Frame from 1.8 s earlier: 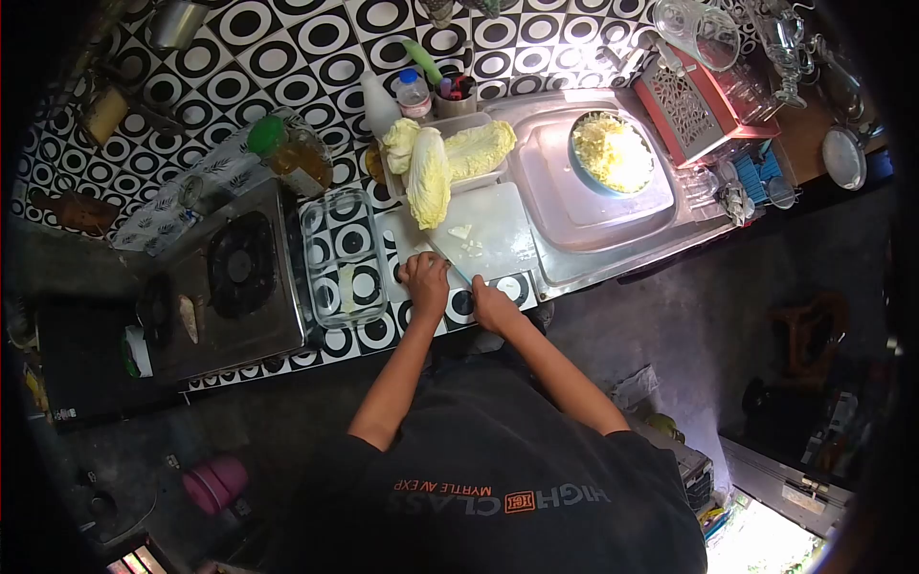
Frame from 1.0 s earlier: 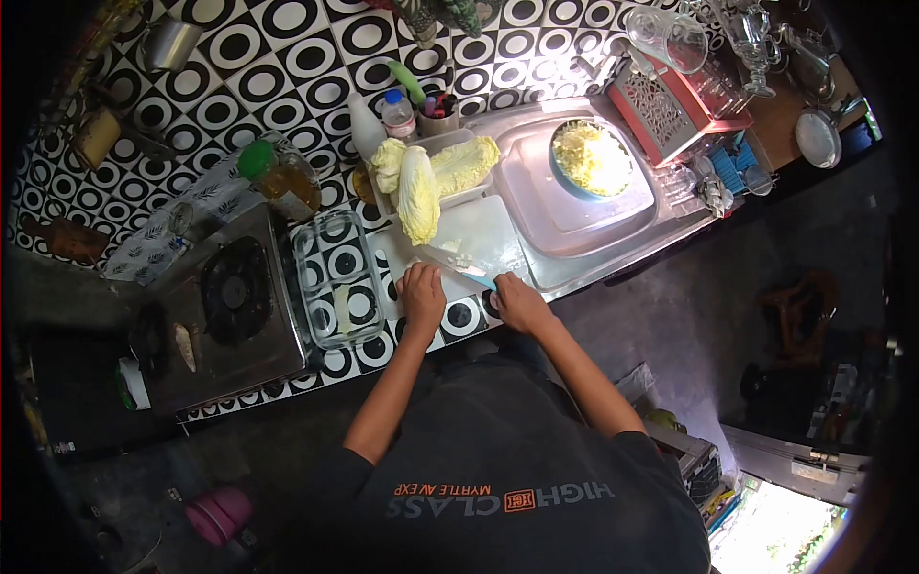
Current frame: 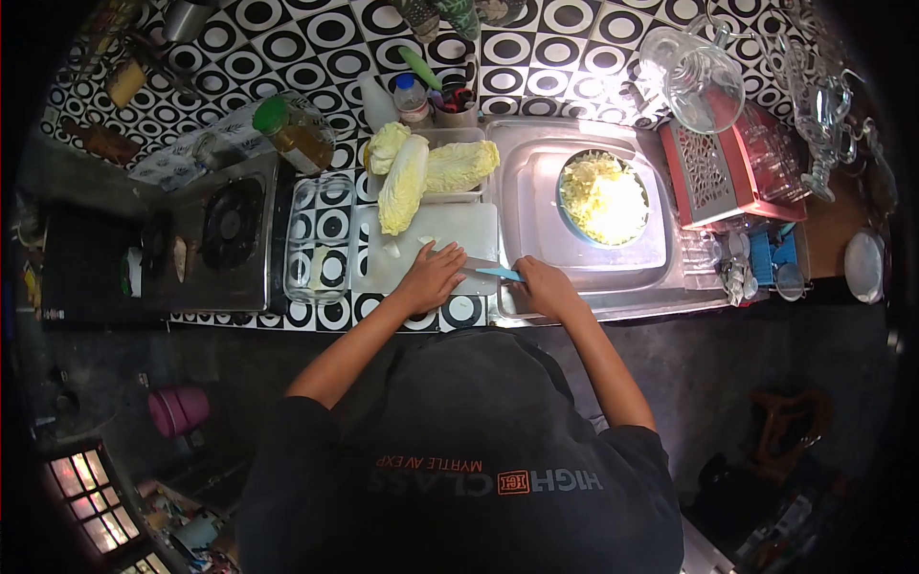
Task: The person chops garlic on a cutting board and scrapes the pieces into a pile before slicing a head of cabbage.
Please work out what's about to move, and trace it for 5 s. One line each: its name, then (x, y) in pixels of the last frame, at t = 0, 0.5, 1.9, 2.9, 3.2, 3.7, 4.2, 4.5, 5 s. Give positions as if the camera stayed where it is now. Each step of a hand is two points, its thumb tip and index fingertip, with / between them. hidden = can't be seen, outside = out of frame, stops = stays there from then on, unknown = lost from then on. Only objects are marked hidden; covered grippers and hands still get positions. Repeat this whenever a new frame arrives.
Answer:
knife with light blue handle: (478, 268) (502, 261) (481, 289) (454, 291) (446, 285) (434, 271) (425, 275) stops
garlic clove: hidden hidden (390, 251) (394, 267) (410, 272) (419, 266) (420, 261) stops
left hand: (460, 277)/(464, 255) (451, 264)/(445, 249) (393, 255)/(389, 250) (391, 268)/(394, 266) (404, 271)/(406, 269) (418, 272)/(421, 261) (420, 265)/(422, 255) stops
right hand: (517, 284)/(520, 273) (546, 276)/(547, 266) (513, 308)/(509, 298) (466, 324)/(470, 305) (457, 320)/(463, 298) (438, 318)/(447, 285) (430, 323)/(441, 287) (426, 327)/(438, 291) (426, 337)/(438, 300)

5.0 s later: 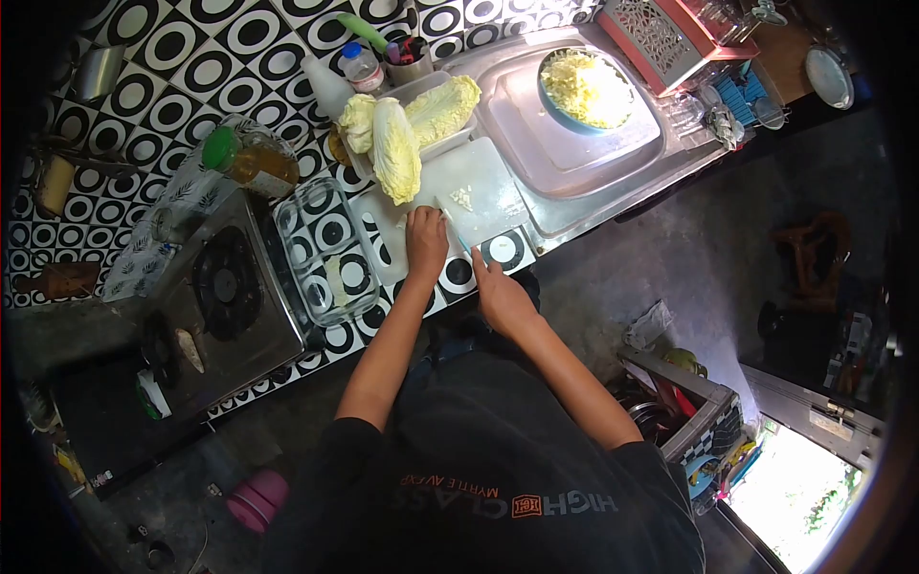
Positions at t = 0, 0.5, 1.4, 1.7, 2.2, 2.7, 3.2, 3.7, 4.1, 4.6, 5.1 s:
knife with light blue handle: (458, 237) (459, 236) (447, 212) (448, 213) (450, 228) (455, 239) (458, 241) (459, 239) (456, 236) (445, 218) (446, 217)
right hand: (487, 291)/(481, 247) (491, 292)/(480, 251) (470, 254)/(460, 214) (474, 255)/(464, 212) (476, 273)/(469, 232) (484, 287)/(473, 241) (488, 293)/(476, 247) (490, 290)/(475, 246) (486, 283)/(471, 242) (471, 261)/(457, 219) (476, 263)/(461, 214)

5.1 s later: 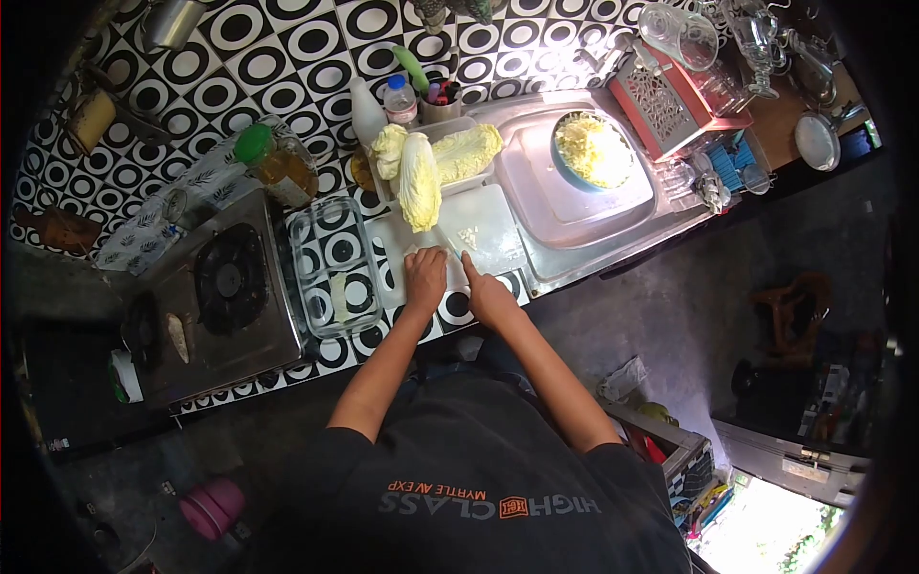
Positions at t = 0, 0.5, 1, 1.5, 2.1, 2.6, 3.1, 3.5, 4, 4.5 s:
knife with light blue handle: (455, 251) (454, 263) (455, 268) (458, 268) (460, 268) (457, 261) (451, 247) (455, 258) (457, 267) (459, 271)
right hand: (477, 297)/(469, 250) (476, 315)/(468, 267) (479, 320)/(470, 273) (481, 319)/(471, 277) (483, 312)/(471, 276) (479, 305)/(469, 265) (475, 285)/(464, 247) (483, 303)/(468, 259) (482, 315)/(470, 271) (482, 314)/(472, 274)

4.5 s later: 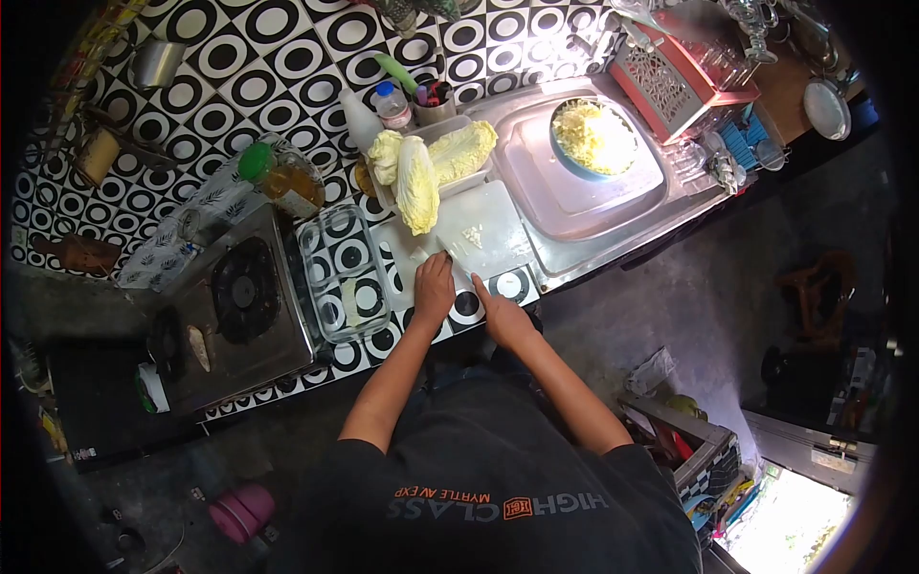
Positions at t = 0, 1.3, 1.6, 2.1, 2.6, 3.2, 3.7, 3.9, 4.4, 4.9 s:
right hand: (490, 312)/(477, 273) (482, 292)/(473, 262) (480, 289)/(465, 256) (485, 288)/(472, 264) (494, 303)/(478, 274) (494, 318)/(476, 288) (507, 316)/(485, 283) (510, 316)/(487, 281) (509, 318)/(485, 282) (493, 308)/(476, 276)

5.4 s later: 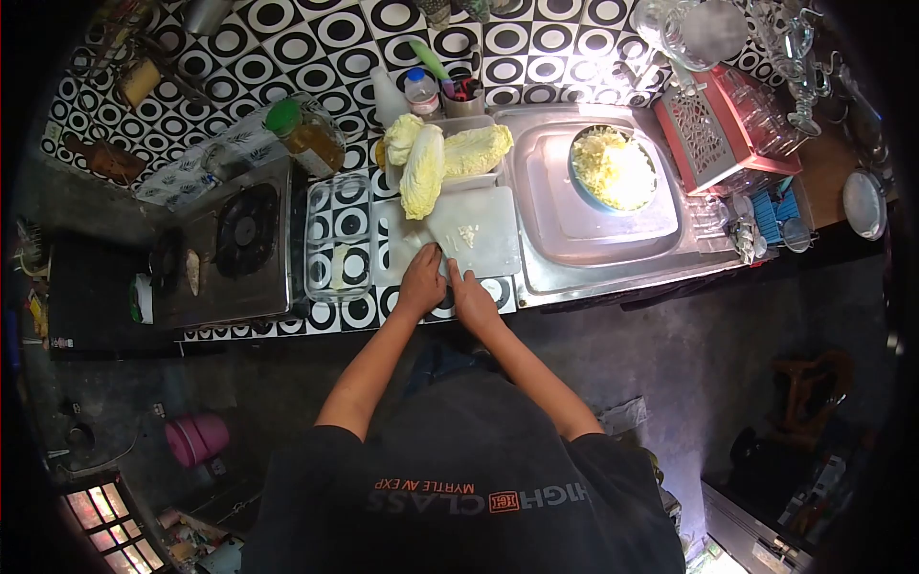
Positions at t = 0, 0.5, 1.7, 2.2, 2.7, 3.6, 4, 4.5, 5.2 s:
right hand: (461, 292)/(454, 259) (475, 275)/(462, 244) (469, 304)/(458, 268) (470, 309)/(459, 272) (469, 307)/(461, 272) (469, 302)/(458, 263) (459, 280)/(448, 244) (468, 279)/(461, 241) (472, 295)/(464, 259)

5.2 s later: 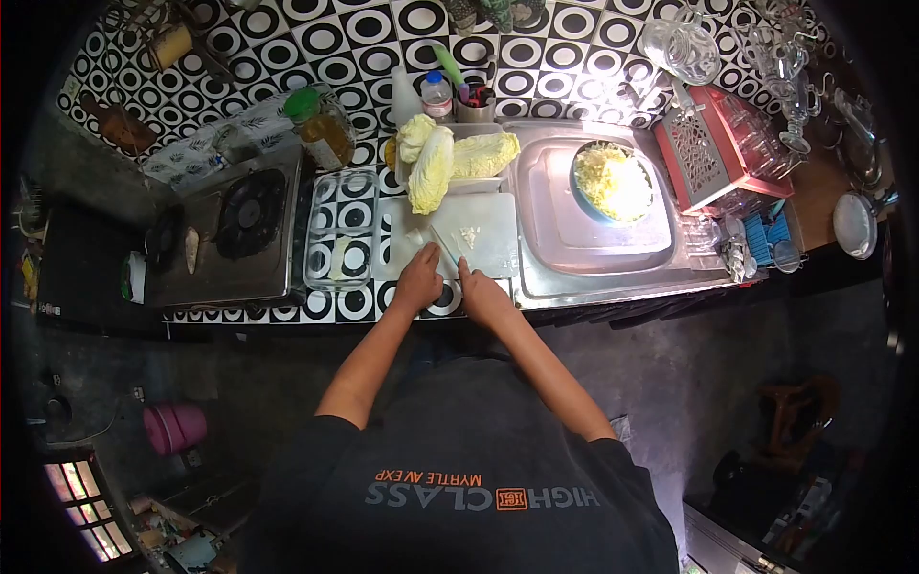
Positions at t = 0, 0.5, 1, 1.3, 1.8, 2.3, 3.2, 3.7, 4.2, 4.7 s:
right hand: (470, 293)/(465, 258) (469, 302)/(463, 267) (470, 304)/(465, 270) (473, 307)/(466, 272) (471, 302)/(463, 266) (458, 283)/(451, 247) (480, 293)/(476, 259) (472, 302)/(466, 270) (477, 303)/(470, 272) (485, 307)/(473, 272)

